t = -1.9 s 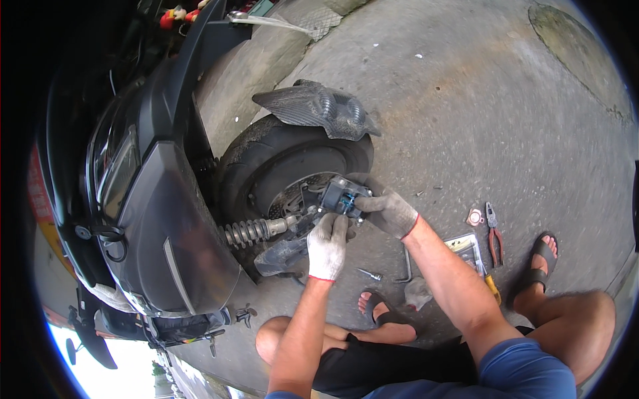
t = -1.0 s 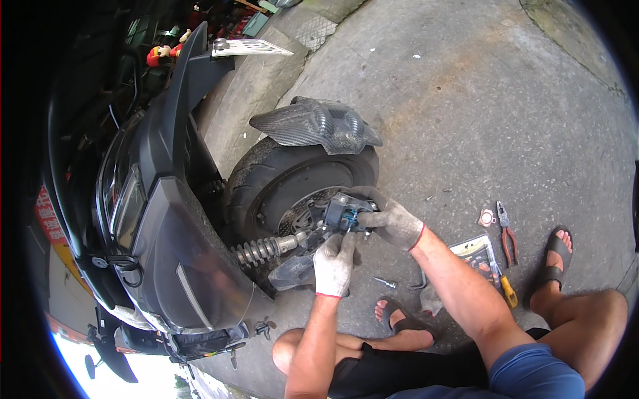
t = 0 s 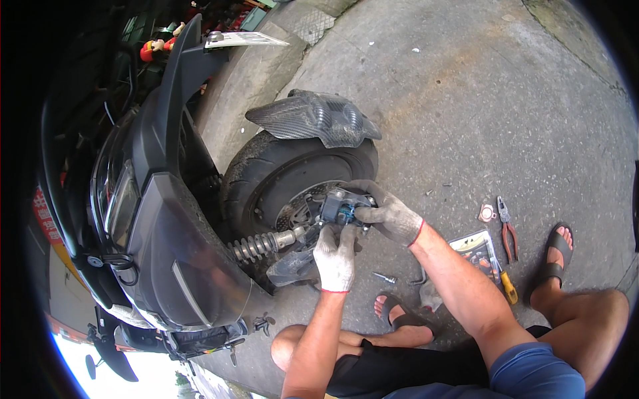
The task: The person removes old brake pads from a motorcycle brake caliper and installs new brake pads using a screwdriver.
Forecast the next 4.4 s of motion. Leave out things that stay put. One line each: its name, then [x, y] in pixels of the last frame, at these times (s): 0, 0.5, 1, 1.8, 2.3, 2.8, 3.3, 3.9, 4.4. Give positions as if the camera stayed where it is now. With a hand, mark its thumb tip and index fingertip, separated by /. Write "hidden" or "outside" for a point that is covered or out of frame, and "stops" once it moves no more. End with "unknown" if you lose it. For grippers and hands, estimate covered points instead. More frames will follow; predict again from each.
right hand: [358, 216]/[348, 188] [358, 214]/[348, 187] [355, 216]/[347, 187] [352, 221]/[346, 189] stops

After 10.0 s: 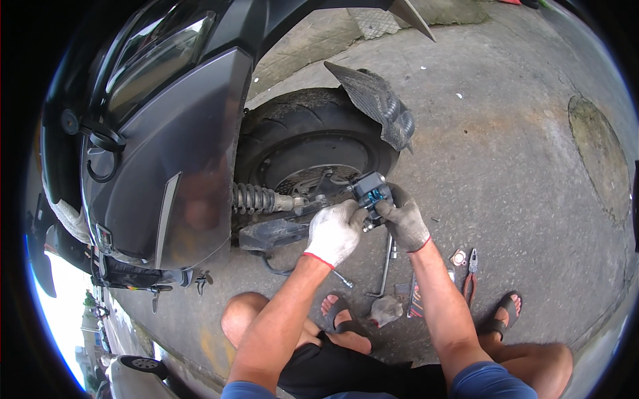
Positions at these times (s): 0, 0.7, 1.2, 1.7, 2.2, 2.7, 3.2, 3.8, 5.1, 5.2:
left hand: [362, 211]/[356, 215] [359, 211]/[355, 214] [360, 215]/[360, 230] [358, 214]/[359, 227] [360, 211]/[361, 222] [363, 211]/[362, 223] [362, 215]/[360, 223] [352, 212]/[355, 221] [353, 211]/[355, 218] [355, 210]/[361, 222]
right hand: [377, 205]/[376, 186] [378, 204]/[377, 187] [376, 214]/[379, 187] [379, 219]/[378, 189] [375, 219]/[373, 176] [378, 219]/[366, 185] [378, 225]/[375, 186] [376, 187]/[365, 186] [373, 180]/[366, 183] [374, 181]/[368, 181]

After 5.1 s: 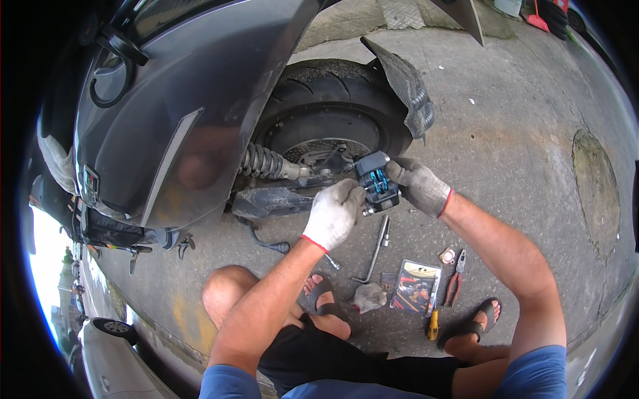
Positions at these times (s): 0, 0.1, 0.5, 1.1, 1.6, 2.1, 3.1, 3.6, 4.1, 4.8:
black brake caliper with blue pads: [377, 182] [378, 181] [377, 180] [378, 183] [379, 186] [372, 177] [377, 179] [380, 175] [375, 170] [371, 168]
slim silver driver tool: [332, 261] [332, 261] [332, 261] [332, 261] [332, 261] [332, 261] [332, 251] [342, 225] [332, 201] [335, 190]
small metal retaining pin: [366, 189] [368, 188] [364, 188] [364, 187] [365, 192] [365, 189] [365, 185] [370, 180] [363, 174] hidden
left hand: [360, 190]/[360, 198] [362, 190]/[365, 202] [354, 194]/[350, 194] [363, 201]/[376, 152] [364, 201]/[379, 152] [360, 200]/[373, 189] [336, 262]/[329, 264] [334, 241]/[335, 239] [312, 217]/[314, 210] [320, 204]/[316, 192]
right hand: [385, 162]/[375, 165] [385, 163]/[376, 164] [386, 161]/[375, 166] [385, 160]/[369, 165] [390, 164]/[368, 169] [381, 159]/[366, 166] [388, 158]/[371, 164] [392, 158]/[375, 163] [387, 151]/[371, 158] [381, 150]/[368, 154]

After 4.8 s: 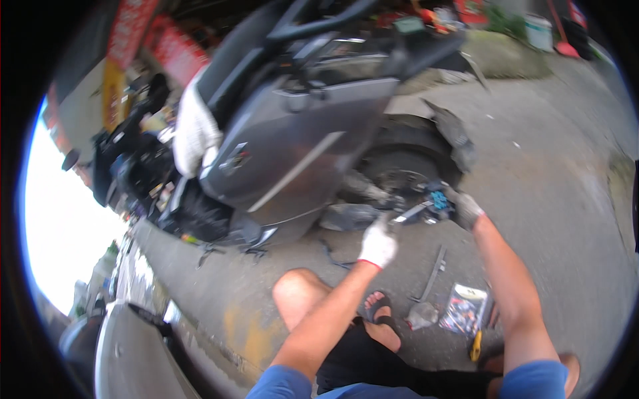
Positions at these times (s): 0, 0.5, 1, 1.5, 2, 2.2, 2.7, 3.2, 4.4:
black brake caliper with blue pads: [436, 201] [451, 201] [453, 204] [459, 197] [472, 188] [457, 193] [454, 201] [441, 203] [441, 207]
slim silver driver tool: [409, 212] [424, 212] [422, 212] [433, 203] [460, 190] [448, 196] [428, 209] [418, 208] [418, 213]
left hand: [397, 222]/[394, 214] [417, 212]/[421, 221] [417, 221]/[413, 217] [431, 198]/[431, 203] [457, 195]/[459, 196] [442, 201]/[441, 201] [423, 206]/[422, 210] [408, 205]/[407, 209] [404, 210]/[403, 216]
right hand: [444, 187]/[435, 191] [460, 186]/[448, 191] [461, 189]/[449, 194] [467, 186]/[453, 184] [482, 179]/[470, 175] [469, 186]/[455, 179] [464, 187]/[447, 184] [451, 188]/[440, 191] [441, 213]/[441, 197]

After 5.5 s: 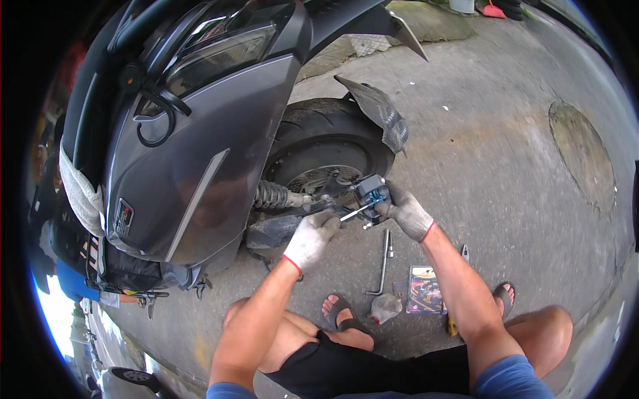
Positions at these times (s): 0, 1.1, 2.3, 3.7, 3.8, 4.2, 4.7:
left hand: [338, 219]/[341, 227] [332, 220]/[339, 222] [348, 220]/[356, 229] [350, 231]/[350, 226] [347, 234]/[346, 224] [347, 229]/[345, 218] [342, 227]/[347, 211]
right hand: [376, 208]/[376, 182] [384, 190]/[372, 180] [391, 182]/[373, 179] [382, 207]/[380, 185] stops

